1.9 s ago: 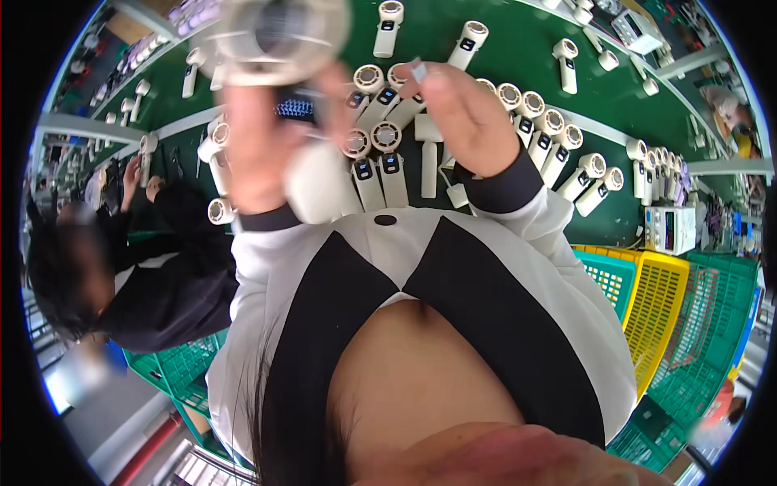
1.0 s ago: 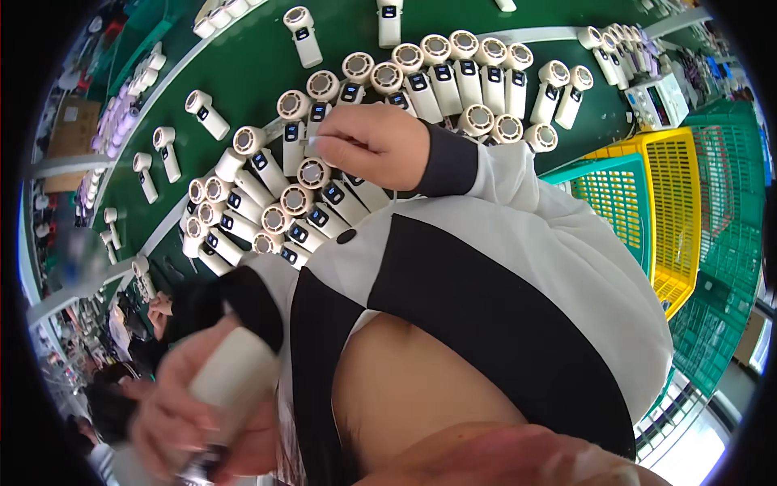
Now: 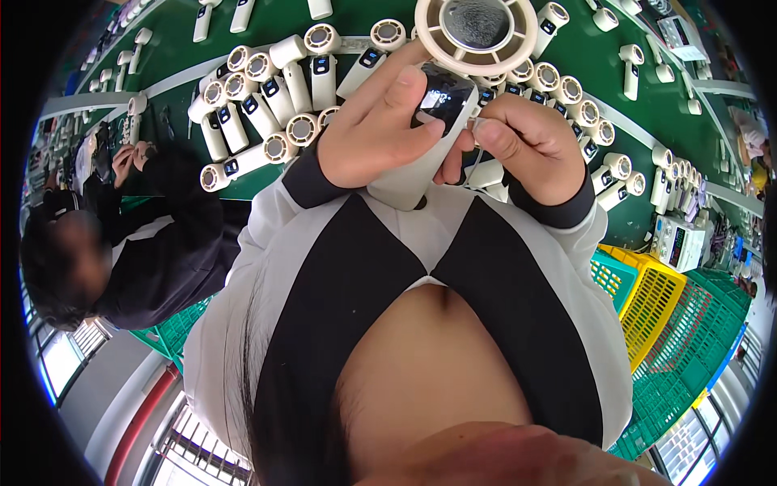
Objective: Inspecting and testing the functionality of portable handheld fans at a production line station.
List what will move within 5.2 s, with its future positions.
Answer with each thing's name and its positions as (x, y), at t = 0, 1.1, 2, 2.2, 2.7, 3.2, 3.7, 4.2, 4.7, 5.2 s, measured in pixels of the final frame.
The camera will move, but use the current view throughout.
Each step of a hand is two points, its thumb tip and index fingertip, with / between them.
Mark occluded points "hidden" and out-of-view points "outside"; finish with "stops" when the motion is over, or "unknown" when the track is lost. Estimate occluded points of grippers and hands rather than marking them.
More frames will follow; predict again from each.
cream handheld fan: (443, 97) hidden outside outside stops
cream handheld fan: hidden (654, 85) (654, 85) (654, 85) (656, 92) (612, 74) (627, 65) (538, 90) (532, 163) (474, 228)
cream handheld fan: hidden hidden (589, 53) (589, 53) (589, 53) (589, 53) (612, 62) (520, 47) (408, 132) (412, 144)
white charging cable: (476, 124) (470, 89) (572, 120) (561, 91) (389, 77) (393, 88) (357, 108) (456, 72) hidden hidden
left hand: (433, 120)/(459, 54) (97, 169)/(98, 52) outside (525, 94)/(537, 87) (425, 94)/(441, 93) (425, 88)/(446, 93) (407, 103)/(425, 113) (480, 106)/(488, 69) (410, 177)/(431, 112) (411, 185)/(424, 113)
right hand: (476, 130)/(471, 151) (481, 104)/(475, 104) (574, 129)/(573, 118) (571, 102)/(571, 86) (638, 104)/(643, 117) (591, 82)/(605, 88) (604, 54)/(615, 66) (500, 96)/(489, 86) (492, 163)/(496, 103) (481, 195)/(475, 129)

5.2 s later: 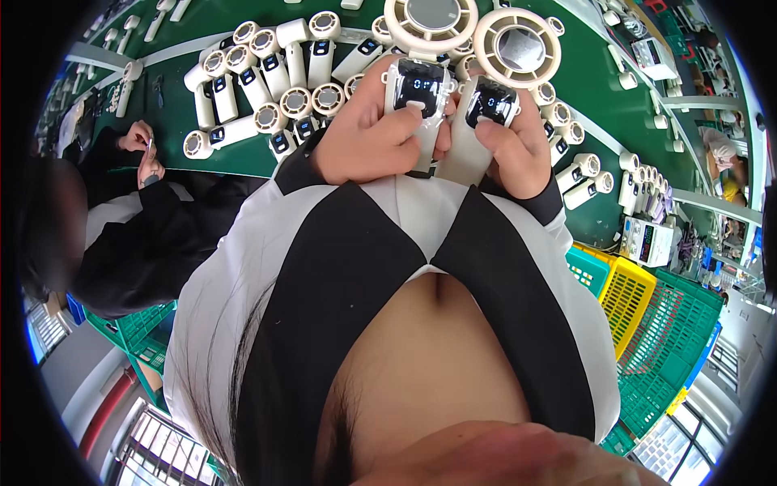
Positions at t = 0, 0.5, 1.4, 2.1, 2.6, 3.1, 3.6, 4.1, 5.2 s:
cream handheld fan: (494, 103) (494, 113) (502, 116) (515, 116) (536, 123) (589, 226) (595, 211) stops
cream handheld fan: (421, 85) (423, 97) (435, 96) (453, 94) (483, 95) (575, 189) (546, 174) (614, 235) (603, 227)
white charging cable: hidden hidden hidden hidden hidden hidden (528, 219) (528, 219) (587, 238)
left hand: (415, 123)/(434, 62) (415, 138)/(436, 69) (426, 136)/(447, 83) (441, 131)/(465, 90) (470, 126)/(493, 100) (570, 178)/(569, 181) (536, 188)/(540, 182) (498, 155)/(511, 153) (525, 214)/(528, 197)
right hand: (481, 129)/(477, 74) (484, 144)/(469, 87) (487, 145)/(480, 95) (498, 141)/(492, 95) (517, 142)/(513, 100) (598, 216)/(587, 221) (574, 192)/(569, 188) (608, 219)/(609, 226) (586, 236)/(576, 227)

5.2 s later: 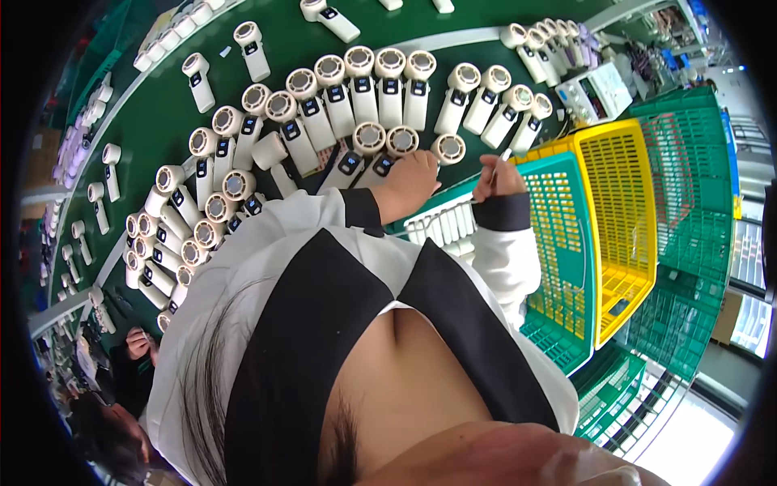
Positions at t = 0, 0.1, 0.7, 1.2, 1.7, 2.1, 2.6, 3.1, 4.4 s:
cream handheld fan: (431, 165) (433, 164) (286, 142) (209, 165) (198, 193) hidden hidden (132, 239) (75, 236)
white charging cable: (503, 159) (495, 156) (354, 40) (280, 52) (207, 75) (204, 96) (181, 130) (190, 223) (263, 166)
left hand: (434, 180)/(423, 163) (433, 180)/(421, 163) (300, 168)/(281, 139) (237, 230)/(206, 193) (221, 216)/(232, 151) unknown
right hand: (502, 157)/(485, 156) (500, 159)/(481, 157) (363, 69)/(340, 58) (234, 94)/(225, 85) (240, 91)/(236, 69) (232, 101)/(228, 103) (206, 131)/(211, 145) (192, 212)/(225, 225) (275, 154)/(273, 160)

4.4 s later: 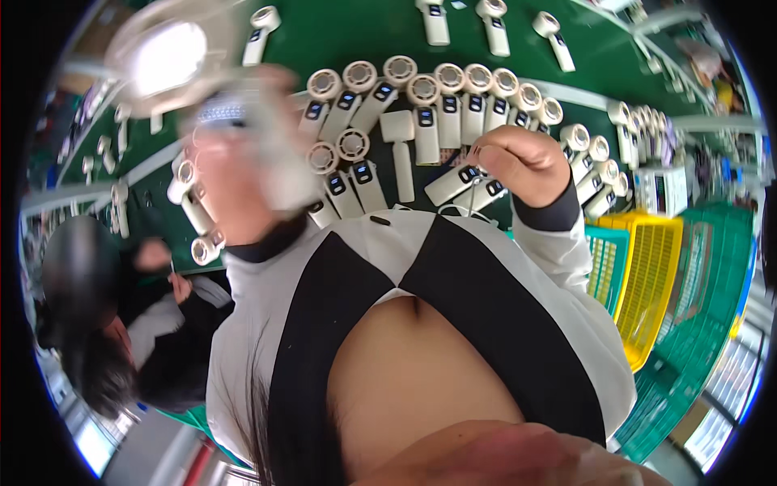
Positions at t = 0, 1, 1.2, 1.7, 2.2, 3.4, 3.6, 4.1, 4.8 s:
cream handheld fan: (231, 122) (374, 14) (379, 17) (493, 6) stops
cream handheld fan: (488, 192) (488, 192) (504, 185) (453, 115) (409, 162) (175, 380) (203, 80) (394, 109) (400, 101)
white charging cable: (472, 164) hidden hidden (501, 79) hidden (426, 94) (427, 91) (433, 137) (437, 116)
left hand: (230, 145)/(259, 63) (380, 8)/(380, 6) (380, 11)/(379, 7) (426, 173)/(431, 138) (376, 177)/(376, 138) (146, 406)/(64, 356) (207, 111)/(224, 36) (393, 130)/(418, 85) (395, 142)/(395, 74)
right hand: (481, 157)/(474, 160) (477, 183)/(500, 176) (486, 182)/(500, 173) (484, 97)/(471, 63) (468, 56)/(441, 28) (433, 105)/(427, 101) (431, 106)/(427, 106) (441, 126)/(444, 144) (445, 128)/(440, 138)

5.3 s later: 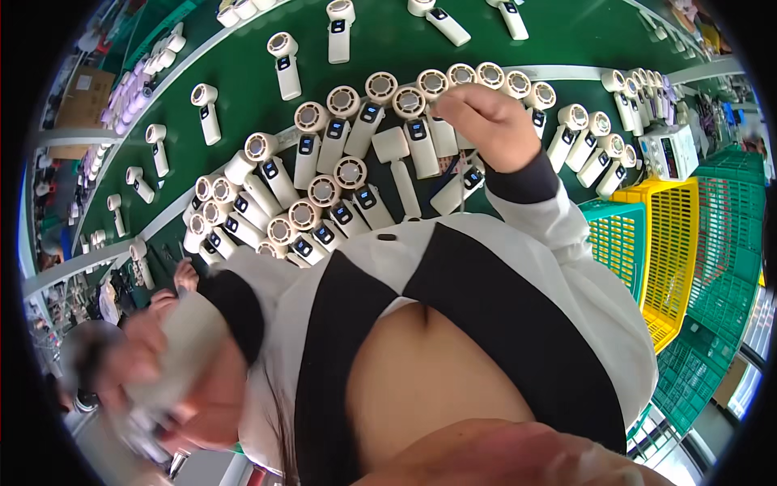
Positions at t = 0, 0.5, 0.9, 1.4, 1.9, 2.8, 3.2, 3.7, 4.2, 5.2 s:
cream handheld fan: (164, 383) (394, 35) (428, 2) stops
cream handheld fan: (340, 29) (340, 29) (340, 29) (340, 29) (340, 29) (386, 9) outside (302, 155) (373, 264) (329, 257)
cream handheld fan: (510, 15) (510, 15) (510, 15) (528, 7) outside (420, 5) outside (375, 126) (348, 103) (416, 218)
white charging cable: (459, 152) (482, 98) (518, 85) (336, 181) (343, 171) (316, 181) (348, 168) (294, 146) (324, 214) (300, 228)
left hand: (119, 406)/(82, 351) (388, 37)/(397, 33) (428, 33)/(433, 31) (369, 177)/(388, 161) (370, 171)/(391, 158) (353, 178)/(367, 156) (349, 141)/(357, 122) (338, 164)/(335, 129) (388, 250)/(392, 220) (360, 261)/(338, 203)
right hand: (448, 108)/(438, 111) (493, 103)/(481, 105) (524, 86)/(507, 82) (522, 15)/(539, 19) (435, 15)/(450, 11) (397, 28)/(431, 22) (374, 21)/(393, 18) (352, 135)/(343, 125) (390, 132)/(373, 107) (421, 232)/(403, 186)

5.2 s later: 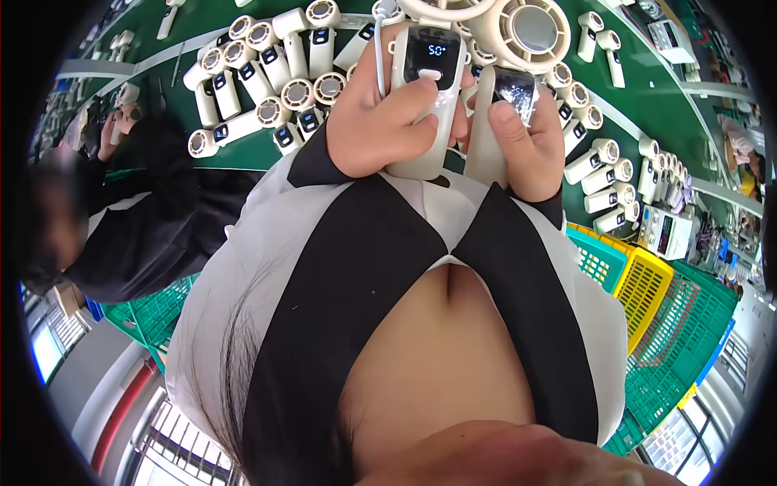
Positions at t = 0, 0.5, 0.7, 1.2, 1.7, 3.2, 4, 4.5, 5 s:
cream handheld fan: (432, 61) (456, 94) (456, 101) (474, 107) (480, 110) (433, 65) (429, 105) (171, 110) hidden
cream handheld fan: (512, 95) (531, 117) (527, 125) (544, 128) (550, 128) (566, 159) (539, 171) hidden hidden
white charging cable: (379, 49) (390, 63) (389, 61) (398, 62) (410, 64) (495, 163) (472, 138) (458, 124) (484, 62)
left hand: (429, 106)/(450, 39) (429, 131)/(474, 43) (428, 131)/(470, 44) (437, 131)/(472, 55) (438, 125)/(473, 57) (400, 67)/(447, 76) (391, 87)/(435, 72) (167, 108)/(167, 106) (173, 120)/(155, 119)
right hand: (488, 125)/(493, 78) (521, 133)/(504, 75) (514, 147)/(496, 87) (521, 146)/(522, 89) (522, 146)/(530, 90) (569, 163)/(552, 141) (433, 117)/(418, 121) (466, 142)/(434, 145) (468, 83)/(430, 86)

